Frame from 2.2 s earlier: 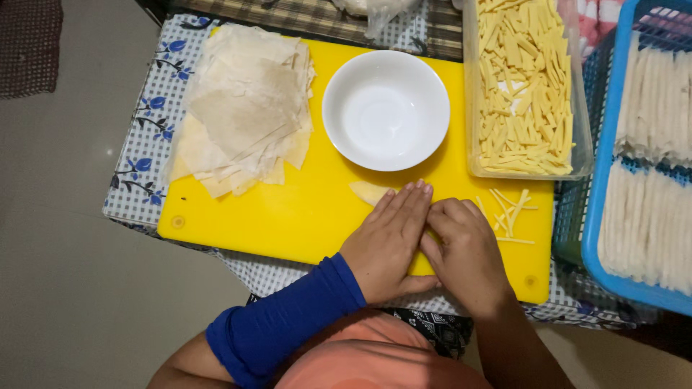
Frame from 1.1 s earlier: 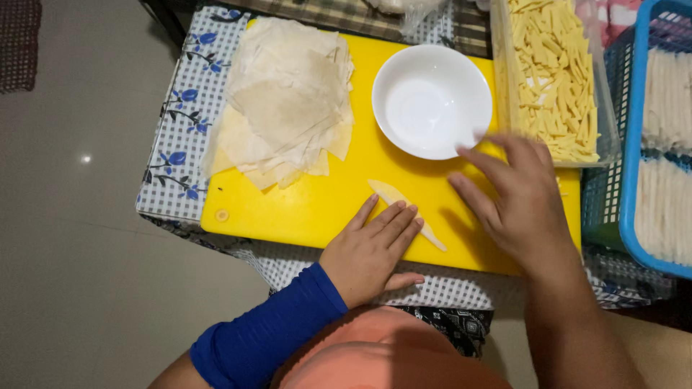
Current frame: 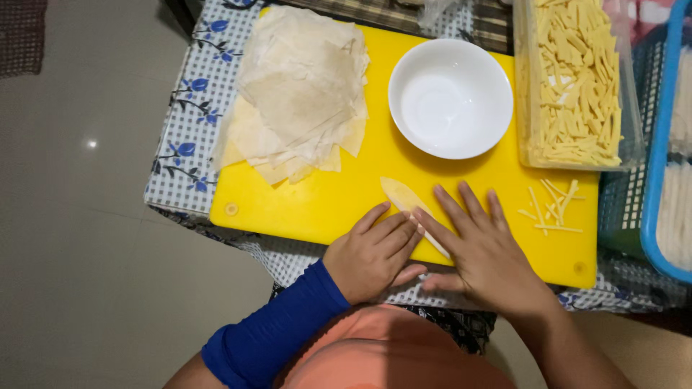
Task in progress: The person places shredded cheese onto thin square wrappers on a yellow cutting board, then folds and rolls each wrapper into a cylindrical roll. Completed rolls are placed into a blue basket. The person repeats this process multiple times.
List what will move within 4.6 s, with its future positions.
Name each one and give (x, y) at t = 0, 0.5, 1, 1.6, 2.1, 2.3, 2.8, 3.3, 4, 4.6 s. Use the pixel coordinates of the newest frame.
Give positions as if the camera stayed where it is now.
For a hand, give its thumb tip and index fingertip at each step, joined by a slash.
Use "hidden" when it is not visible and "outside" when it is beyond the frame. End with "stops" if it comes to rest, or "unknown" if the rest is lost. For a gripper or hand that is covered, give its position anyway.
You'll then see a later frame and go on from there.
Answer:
thin pale wrapper rolled around cheese: (415, 216) (417, 215) (417, 220) (434, 220) (453, 210) (465, 213) (474, 208) (449, 190) outside outside
left hand: (421, 269)/(419, 226) (421, 273)/(421, 229) (428, 282)/(425, 222) (450, 293)/(450, 212) (483, 282)/(487, 194) (495, 271)/(496, 187) (457, 246)/(470, 203) (378, 216)/(383, 199) (371, 221)/(378, 206) (370, 223)/(379, 205)
right hand: (420, 288)/(419, 212) (413, 270)/(414, 195) (521, 267)/(492, 207) (552, 271)/(505, 222) (554, 277)/(513, 235) (550, 275)/(514, 238) (522, 248)/(521, 231) (467, 208)/(477, 188) outside outside

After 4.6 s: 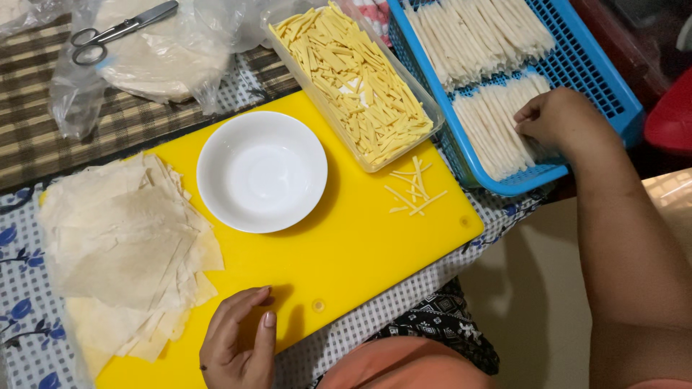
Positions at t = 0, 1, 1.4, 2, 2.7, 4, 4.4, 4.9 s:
thin pale fan-shaped wrapper: (115, 254) (115, 254) (115, 254) (136, 236) (41, 214) (344, 248) (322, 254) (316, 260)
straight cheese strip: (428, 203) (428, 203) (428, 203) (428, 203) (428, 203) (428, 203) (428, 203) (415, 209)
left hand: (269, 314)/(266, 293) (272, 311)/(264, 293) (228, 296)/(214, 280) (124, 203)/(118, 199) outside (307, 294)/(307, 275) (313, 301)/(310, 281) (332, 304)/(320, 283)
right hand: (519, 131)/(521, 122) (521, 126)/(526, 112) (494, 214)/(497, 201) (421, 226)/(416, 213) (418, 216)/(413, 204) (367, 268)/(355, 227) (429, 210)/(427, 187) (429, 216)/(425, 196)

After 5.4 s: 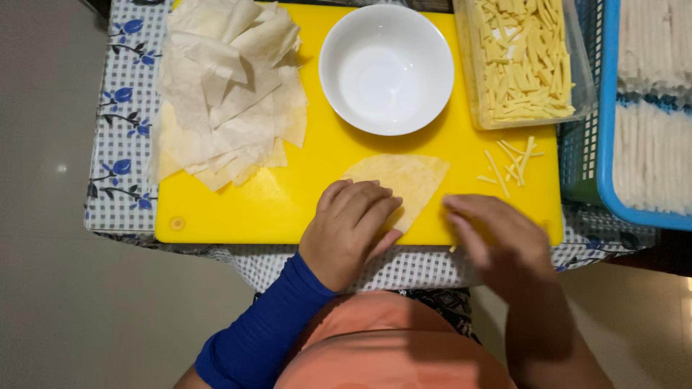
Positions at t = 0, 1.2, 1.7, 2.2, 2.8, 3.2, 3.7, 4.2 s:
straight cheese strip: (454, 240) (408, 219) (398, 216) hidden hidden hidden hidden hidden
left hand: (396, 233)/(396, 201) (397, 227)/(397, 206) (395, 227)/(395, 205) (390, 232)/(394, 216) (393, 226)/(385, 220) (390, 224)/(386, 219) (391, 219)/(386, 212) (391, 218)/(387, 210)
right hand: (452, 224)/(458, 201) (415, 227)/(421, 204) (407, 228)/(408, 213) (408, 222)/(411, 212) (405, 228)/(405, 211) (401, 226)/(402, 211) stops

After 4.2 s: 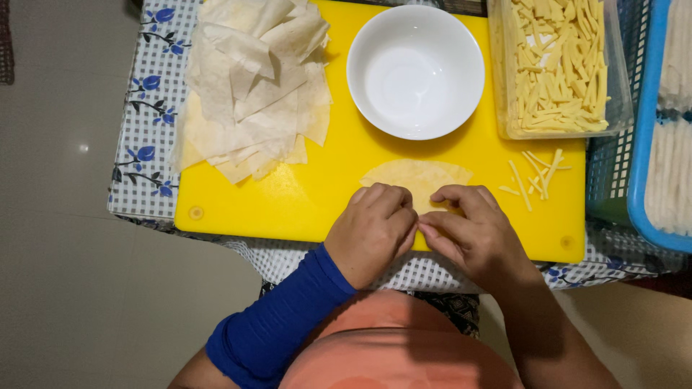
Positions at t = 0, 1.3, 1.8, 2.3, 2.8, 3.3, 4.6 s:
thin pale fan-shaped wrapper: (416, 186) (426, 198) (428, 195) (427, 186) (425, 179) (423, 182) (409, 218)
left hand: (413, 229)/(410, 220) (433, 274)/(432, 229) (449, 285)/(440, 213) (465, 273)/(446, 184) (482, 259)/(448, 162) (473, 256)/(459, 157) (420, 278)/(417, 222)
right hand: (422, 232)/(424, 218) (467, 238)/(473, 217) (479, 231)/(486, 209) (480, 229)/(488, 207) (465, 215)/(467, 195) (447, 213)/(450, 196) (390, 129)/(416, 95)

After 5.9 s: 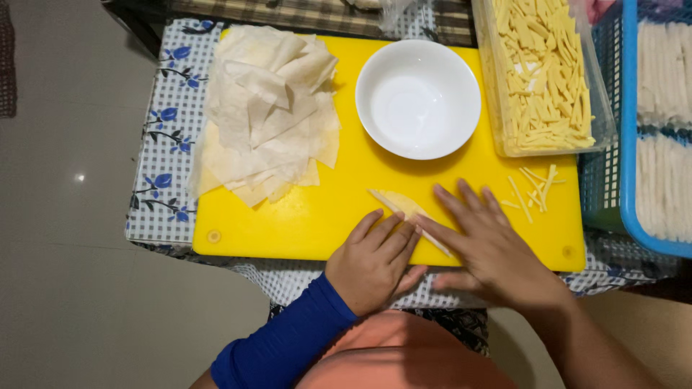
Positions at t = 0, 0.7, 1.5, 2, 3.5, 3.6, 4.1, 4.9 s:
thin pale fan-shaped wrapper: (411, 219) (410, 218) (434, 208) (445, 207) (505, 220) (646, 204) outside hidden
left hand: (422, 268)/(415, 226) (426, 272)/(417, 218) (463, 272)/(451, 182) (465, 256)/(471, 173) (437, 248)/(438, 214) (426, 235)/(425, 199) (420, 232)/(415, 194) (423, 232)/(421, 199)
right hand: (433, 285)/(419, 214) (467, 301)/(463, 242) (498, 279)/(496, 241) (481, 249)/(488, 223) (527, 243)/(536, 209) (631, 217)/(646, 190) outside outside

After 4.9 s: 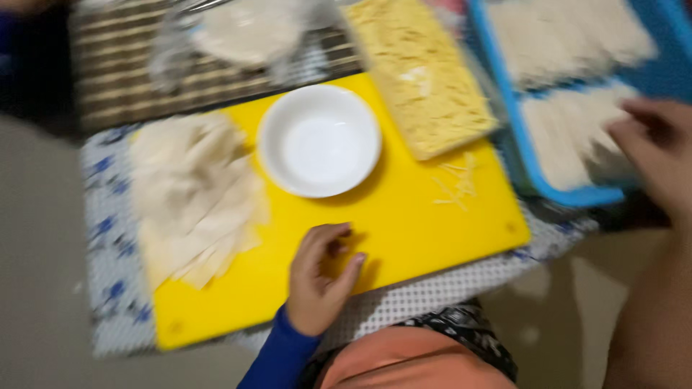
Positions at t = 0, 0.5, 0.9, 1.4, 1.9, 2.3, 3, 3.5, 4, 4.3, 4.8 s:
thin pale triangular wrapper: (175, 184) (166, 184) (164, 173) (370, 278) (370, 236) (356, 229) (358, 226) (358, 226) (348, 227) stops
curved cheese strip: hidden hidden hidden hidden hidden (442, 180) (446, 185) (358, 261) (355, 258) hidden hidden
left hand: (360, 257)/(347, 227) (207, 202)/(195, 187) (159, 157)/(156, 154) (367, 243)/(375, 243) (346, 248)/(340, 221) (351, 263)/(356, 236) (335, 254)/(338, 231) (325, 250)/(325, 236) (349, 269)/(344, 263) (356, 267)/(350, 262) (358, 267)/(357, 254)
right hand: (617, 136)/(625, 124) (540, 232)/(542, 223) (533, 238)/(534, 233) (393, 274)/(390, 240) (420, 207)/(416, 194) (463, 194)/(466, 180) (462, 195)/(464, 176) (384, 261)/(378, 244) (379, 268)/(372, 249) (370, 260)/(368, 245) (373, 261)/(372, 247)

